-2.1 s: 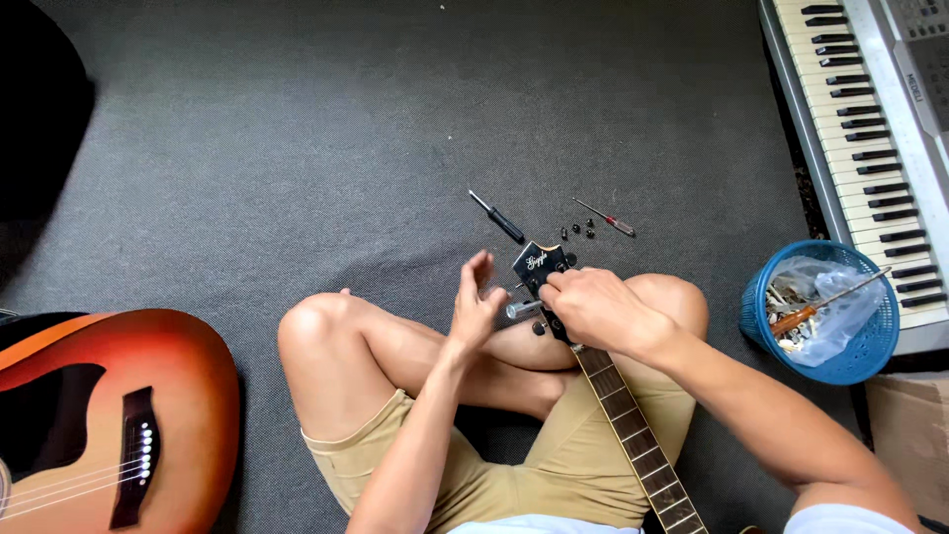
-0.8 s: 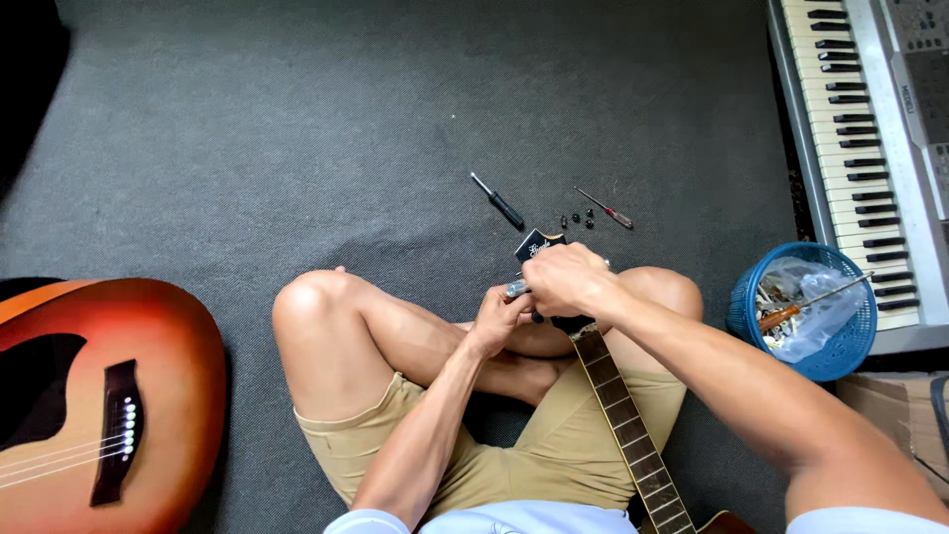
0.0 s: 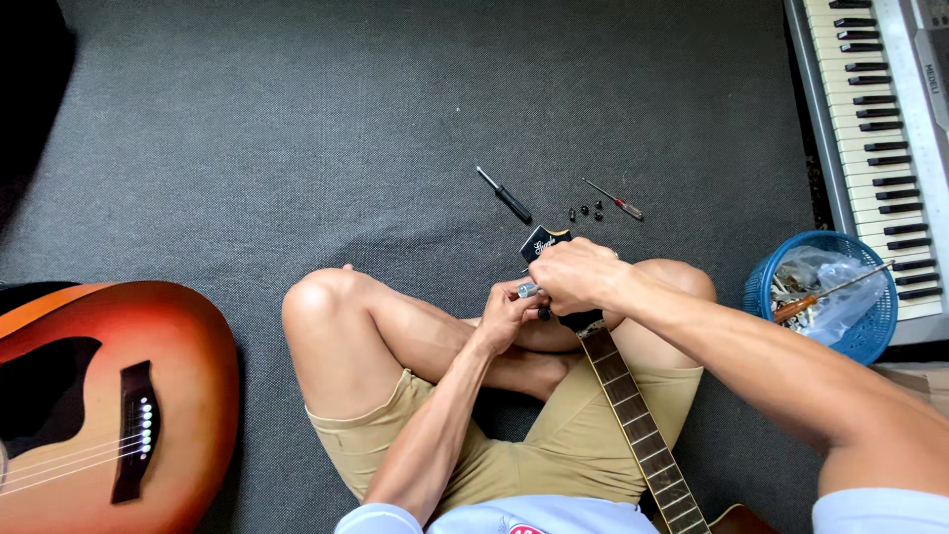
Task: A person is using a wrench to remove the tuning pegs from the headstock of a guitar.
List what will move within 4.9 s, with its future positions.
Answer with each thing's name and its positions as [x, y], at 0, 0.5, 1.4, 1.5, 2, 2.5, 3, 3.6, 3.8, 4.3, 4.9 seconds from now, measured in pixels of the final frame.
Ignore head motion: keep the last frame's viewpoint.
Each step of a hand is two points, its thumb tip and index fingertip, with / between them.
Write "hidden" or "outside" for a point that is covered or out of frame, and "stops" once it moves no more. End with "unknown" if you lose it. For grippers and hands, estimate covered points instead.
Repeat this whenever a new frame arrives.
silver T-shaped socket wrench: [535, 288] [543, 304] [554, 277] [555, 276] [554, 268] [552, 276] [548, 276] [555, 312] [545, 311] [543, 300] [569, 290]
right hand: [550, 296]/[558, 289] [560, 297]/[556, 291] [565, 288]/[581, 296] [565, 288]/[581, 297] [558, 284]/[576, 297] [551, 293]/[564, 295] [548, 292]/[561, 292] [568, 301]/[568, 293] [564, 307]/[564, 292] [558, 283]/[561, 282] [635, 253]/[610, 228]

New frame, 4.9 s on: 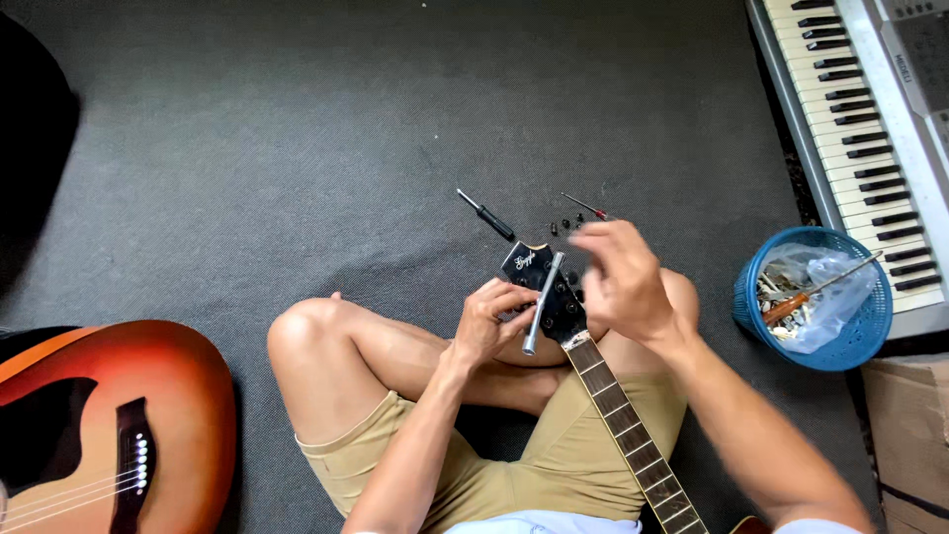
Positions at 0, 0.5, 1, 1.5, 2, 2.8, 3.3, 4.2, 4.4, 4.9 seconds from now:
left hand: [539, 306]/[540, 300] [543, 306]/[541, 301] [518, 297]/[497, 285] [539, 302]/[535, 291] [540, 305]/[539, 296] [536, 310]/[536, 302] [541, 309]/[527, 306] [543, 309]/[539, 306] stops
right hand: [599, 262]/[570, 240] [545, 301]/[557, 287] [526, 274]/[543, 301] [533, 282]/[543, 307] [552, 304]/[530, 283] [601, 271]/[568, 237] [541, 313]/[543, 303] [546, 314]/[543, 311] [541, 318]/[542, 312] [548, 309]/[543, 308]

